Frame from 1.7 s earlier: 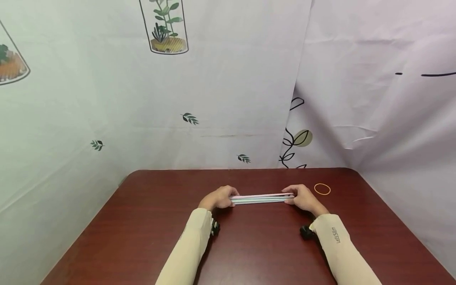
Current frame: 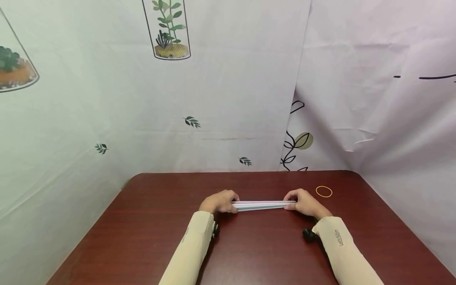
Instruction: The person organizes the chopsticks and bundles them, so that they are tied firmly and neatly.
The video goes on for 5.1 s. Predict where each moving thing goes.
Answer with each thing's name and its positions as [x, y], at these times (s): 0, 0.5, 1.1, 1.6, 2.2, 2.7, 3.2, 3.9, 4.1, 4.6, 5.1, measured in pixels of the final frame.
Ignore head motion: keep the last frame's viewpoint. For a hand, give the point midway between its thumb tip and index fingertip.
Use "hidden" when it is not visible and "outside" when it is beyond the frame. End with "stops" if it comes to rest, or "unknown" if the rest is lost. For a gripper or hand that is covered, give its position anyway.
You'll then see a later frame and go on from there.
bundle of pastel chopsticks: [264, 205] [263, 206] [263, 206] [263, 207] [263, 203] [264, 196] [264, 194] [265, 190] [265, 189] [264, 187] [262, 182]
left hand: [234, 212] [234, 212] [233, 213] [233, 214] [233, 212] [234, 206] [241, 204] [244, 197] [247, 194] [247, 191] [244, 186]
right hand: [282, 208] [283, 208] [283, 209] [284, 211] [285, 207] [280, 203] [280, 200] [281, 195] [281, 194] [279, 190] [277, 184]

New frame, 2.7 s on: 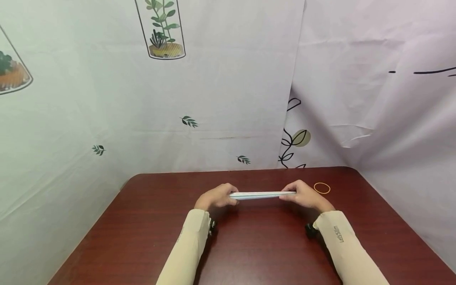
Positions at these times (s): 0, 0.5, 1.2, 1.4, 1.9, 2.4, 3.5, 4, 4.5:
bundle of pastel chopsticks: [262, 195] [263, 193] [263, 189] [264, 188] [262, 186] [260, 180] [264, 172] stops
left hand: [233, 205] [239, 203] [243, 196] [246, 193] [245, 190] [242, 185] [247, 173] [239, 177] [246, 177]
right hand: [279, 200] [278, 198] [279, 193] [279, 192] [277, 188] [275, 182] [278, 172] stops

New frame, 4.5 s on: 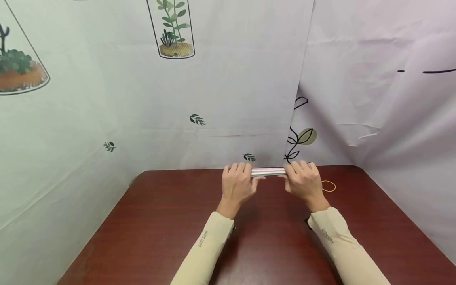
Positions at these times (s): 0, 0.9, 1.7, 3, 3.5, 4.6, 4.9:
bundle of pastel chopsticks: [270, 172] [266, 170] [265, 168] [265, 169] [265, 170] [262, 167] [262, 167]
yellow rubber band: [328, 186] [328, 186] hidden [311, 167] [301, 164] [296, 168] [297, 166]
left hand: [253, 174] [249, 172] [247, 171] [248, 172] [248, 174] [244, 173] [244, 173]
right hand: [283, 171] [315, 163] unknown

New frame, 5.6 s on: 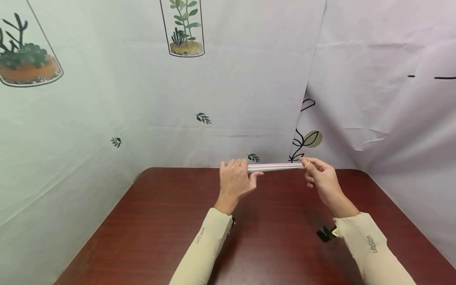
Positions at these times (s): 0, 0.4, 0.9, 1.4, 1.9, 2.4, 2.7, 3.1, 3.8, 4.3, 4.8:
bundle of pastel chopsticks: [268, 167] [268, 168] [269, 168] [268, 169] [268, 169] [267, 169] [267, 167] [272, 171] [276, 174] [272, 170] [272, 170]
yellow rubber band: [307, 164] [314, 164] [307, 168] [304, 166] [301, 173] [303, 170] [306, 166] [303, 168] [303, 175] [301, 171] [292, 170]
right hand: [300, 161] [305, 157] [298, 164] [298, 166] [294, 175] [300, 167] [303, 161] [303, 167] [296, 176] [301, 175] [294, 176]

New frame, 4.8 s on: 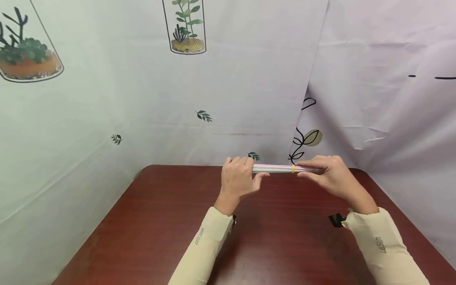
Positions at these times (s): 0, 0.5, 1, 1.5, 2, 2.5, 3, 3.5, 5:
bundle of pastel chopsticks: [274, 169] [275, 172] [276, 171] [277, 173] [278, 175] [278, 167] [279, 169] [279, 178] [276, 185]
yellow rubber band: [294, 169] [289, 170] [284, 170] [281, 172] [282, 175] [280, 167] [282, 168] [283, 178] [278, 185]
left hand: [256, 175] [260, 175] [259, 176] [260, 178] [264, 180] [262, 170] [260, 170] [255, 181] [251, 186]
right hand: [295, 174] [280, 175] [284, 174] [281, 177] [278, 178] [291, 165] [294, 166] [297, 180] [297, 188]

